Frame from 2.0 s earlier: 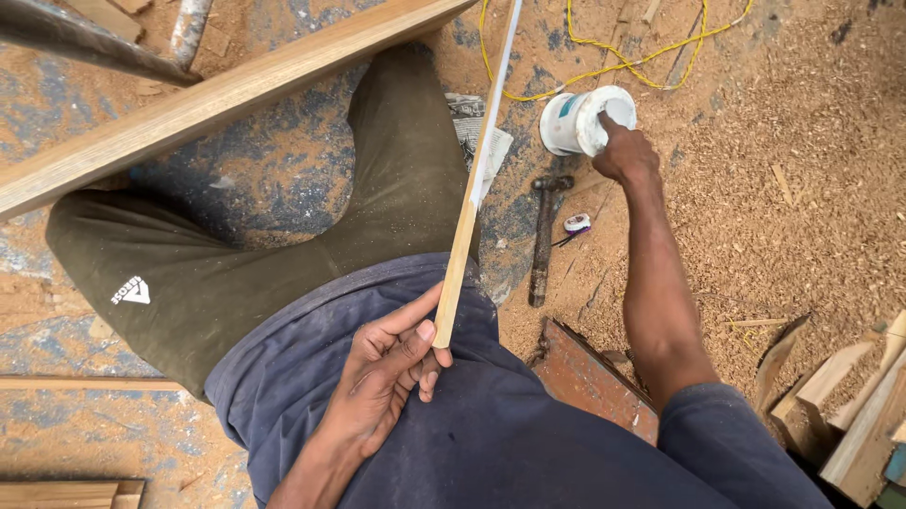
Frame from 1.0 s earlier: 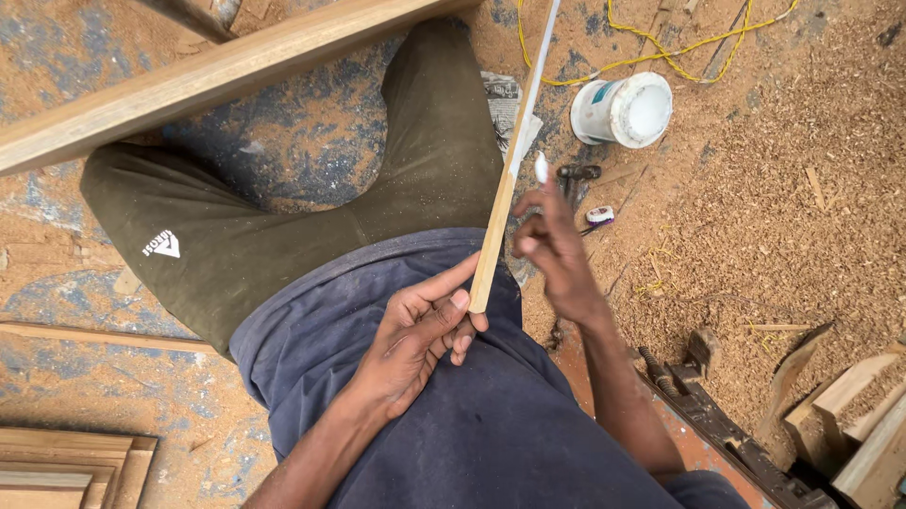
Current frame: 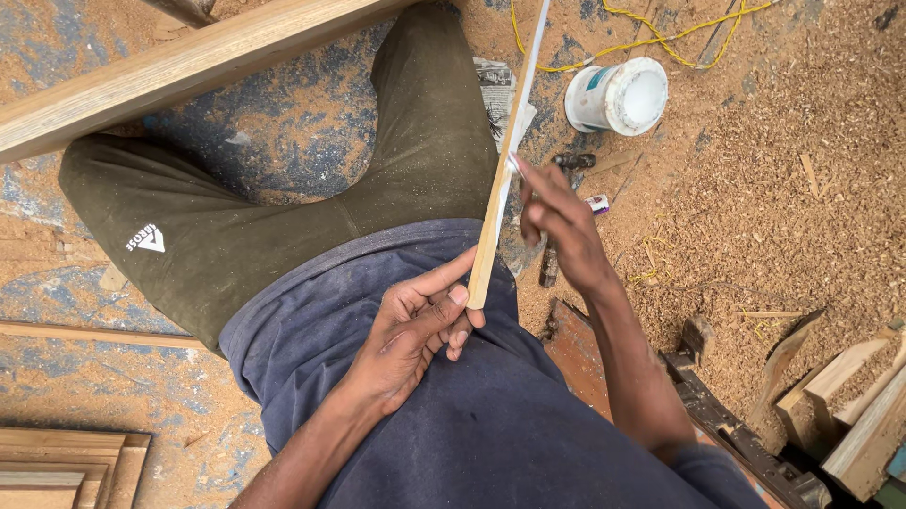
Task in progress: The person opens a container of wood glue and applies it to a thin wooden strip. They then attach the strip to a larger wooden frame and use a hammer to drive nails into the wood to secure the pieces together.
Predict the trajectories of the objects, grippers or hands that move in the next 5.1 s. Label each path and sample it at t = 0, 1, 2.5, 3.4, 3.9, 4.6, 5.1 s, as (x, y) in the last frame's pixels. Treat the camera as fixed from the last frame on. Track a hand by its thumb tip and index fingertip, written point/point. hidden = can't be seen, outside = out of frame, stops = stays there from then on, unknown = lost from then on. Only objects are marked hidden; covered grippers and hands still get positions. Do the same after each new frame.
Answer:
left hand: (463, 292)/(481, 251) (455, 287)/(473, 246) (449, 285)/(468, 244) (451, 286)/(470, 246) (453, 284)/(471, 248) (435, 289)/(453, 253) (421, 292)/(428, 250)
right hand: (531, 210)/(516, 168) (512, 234)/(503, 175) (507, 306)/(483, 266) (522, 301)/(497, 281) (515, 303)/(491, 282) (613, 134)/(628, 126) (620, 132)/(631, 123)

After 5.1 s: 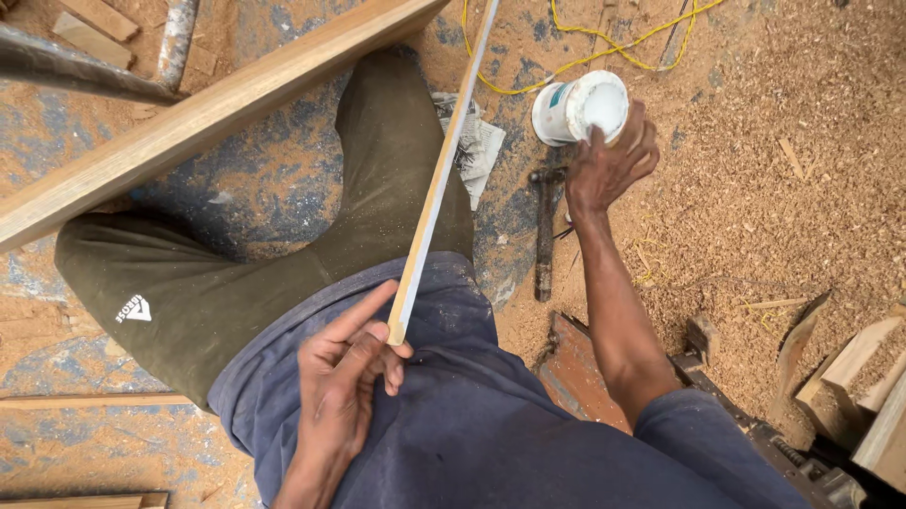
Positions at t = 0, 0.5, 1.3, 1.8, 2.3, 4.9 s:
thin wooden strip: (450, 141) (450, 140) (428, 155) (286, 197) (166, 158) (174, 130)
left hand: (382, 331)/(389, 288) (364, 334)/(371, 299) (369, 257)/(325, 193) (187, 261)/(174, 223) (112, 194)/(113, 181) (148, 160)/(137, 150)
right hand: (586, 141)/(594, 131) (522, 84)/(541, 81) (470, 127)/(508, 58) (537, 139)/(678, 129) (454, 16)/outside unknown

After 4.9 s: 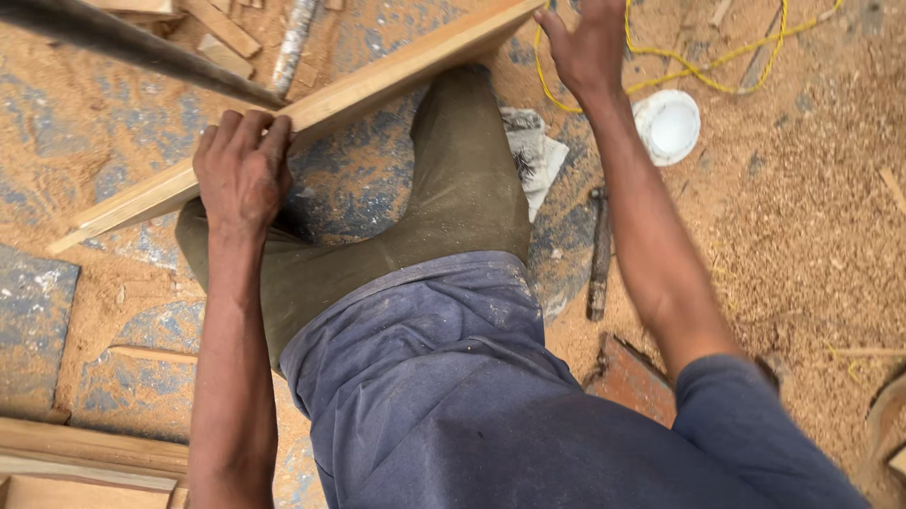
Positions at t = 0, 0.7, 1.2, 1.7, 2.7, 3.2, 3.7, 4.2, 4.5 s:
thin wooden strip: (297, 116) (46, 279) (179, 153) (299, 109) (285, 112) stops
small nail: hidden hidden hidden hidden hidden hidden hidden (546, 150) (569, 145)
left hand: (286, 129)/(280, 119) (52, 329)/(40, 307) (157, 195)/(155, 175) (283, 130)/(287, 116) (283, 121)/(284, 107) (269, 140)/(250, 113) (320, 190)/(309, 172) (451, 155)/(453, 137) (563, 149)/(577, 123)

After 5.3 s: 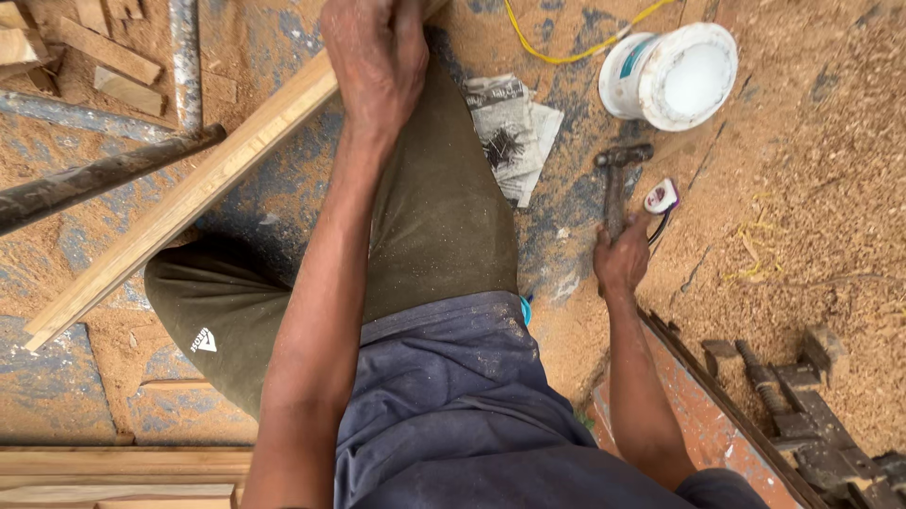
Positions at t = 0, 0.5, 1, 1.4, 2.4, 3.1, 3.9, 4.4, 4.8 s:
thin wooden strip: (248, 141) (250, 135) (247, 133) (248, 134) hidden (239, 132) (265, 134) (263, 132) (268, 126)
large wooden panel: (255, 150) (260, 141) (255, 140) (251, 139) hidden (250, 139) (274, 127) (270, 123) (273, 119)
ball-peen hammer: (614, 209) (603, 224) (555, 125) (524, 70) (557, 121) (588, 161) (571, 7) outside outside
left hand: outside/(406, 1) outside outside outside unknown
right hand: (602, 232)/(640, 212) (579, 233)/(585, 230) (535, 172)/(533, 178) (513, 110)/(539, 104) (539, 152)/(544, 156) (574, 179)/(566, 197) (524, 41)/(542, 14) outside outside

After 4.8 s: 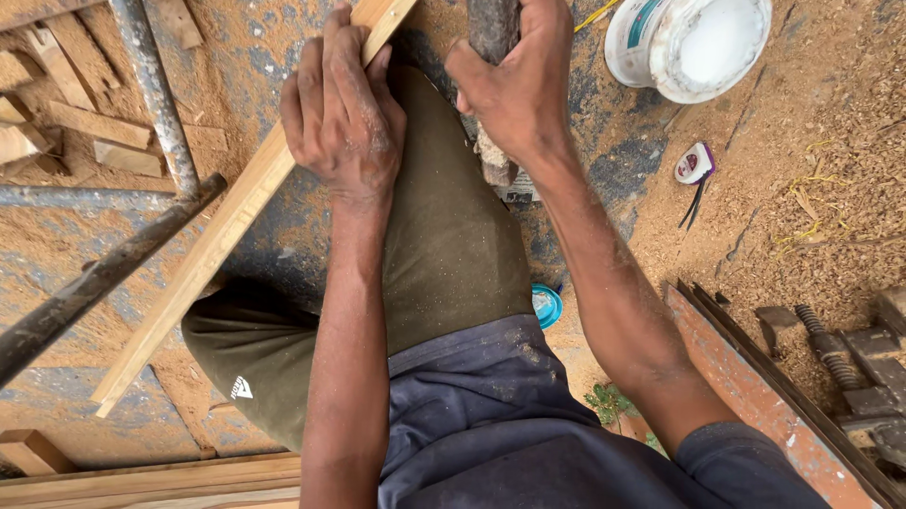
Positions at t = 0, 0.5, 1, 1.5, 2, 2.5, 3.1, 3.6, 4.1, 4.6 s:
thin wooden strip: (269, 173) (257, 183) (233, 215) (221, 220) (219, 227) (218, 229) (215, 233) (205, 233) (217, 232) (228, 219)
large wooden panel: (270, 175) (258, 186) (235, 216) (223, 222) (223, 229) (221, 230) (219, 235) (208, 235) (219, 234) (231, 222)
ball-peen hammer: (493, 21) (492, 32) (542, 101) (522, 109) (532, 93) (530, 93) (528, 112) (511, 111) (491, 96) (515, 92)
left hand: (379, 49)/(351, 31) (385, 45)/(354, 24) (370, 50)/(341, 29) (349, 59)/(347, 29) (360, 65)/(358, 32) (353, 63)/(352, 30) (359, 60)/(345, 30) (357, 56)/(341, 25) stops
right hand: (461, 41)/(476, 25) (463, 52)/outside (503, 141)/(544, 114) (495, 151)/(539, 115) (519, 140)/(569, 80) (518, 140)/(564, 85) (521, 170)/(555, 139) (502, 171)/(559, 124) (495, 156)/(535, 123) (508, 156)/(545, 120)

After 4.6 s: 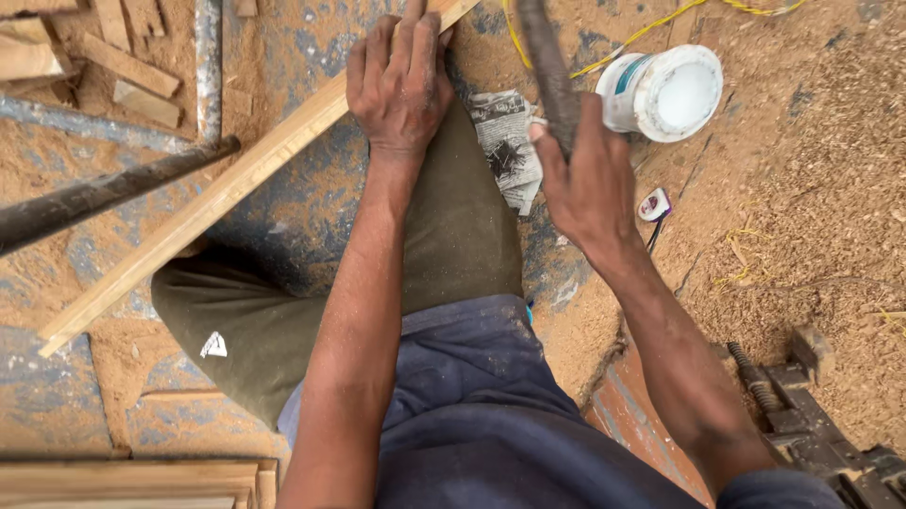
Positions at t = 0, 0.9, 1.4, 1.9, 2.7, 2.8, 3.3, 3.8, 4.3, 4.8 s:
thin wooden strip: (276, 150) (281, 154) (275, 155) (265, 159) (262, 152) (260, 151) (251, 157) (231, 161) (230, 168) (228, 172)
large wooden panel: (278, 153) (283, 157) (281, 162) (272, 169) (264, 155) (262, 154) (253, 160) (233, 164) (231, 170) (230, 174)
ball-peen hammer: (552, 78) (547, 88) (585, 157) (578, 174) (555, 71) (552, 75) (524, 65) (549, 45) (550, 56) (551, 61)
left hand: (426, 26)/(425, 11) (435, 25)/(426, 11) (441, 25)/outside (423, 5)/outside (429, 21)/(382, 1) (429, 22)/(383, 1) (425, 18)/outside stops
right hand: (540, 129)/(571, 109) (524, 138)/(556, 119) (560, 195)/(585, 191) (559, 209)/(579, 202) (524, 120)/(551, 107) (523, 116)/(554, 102) (511, 116)/(545, 95) (535, 110)/(568, 88) stops

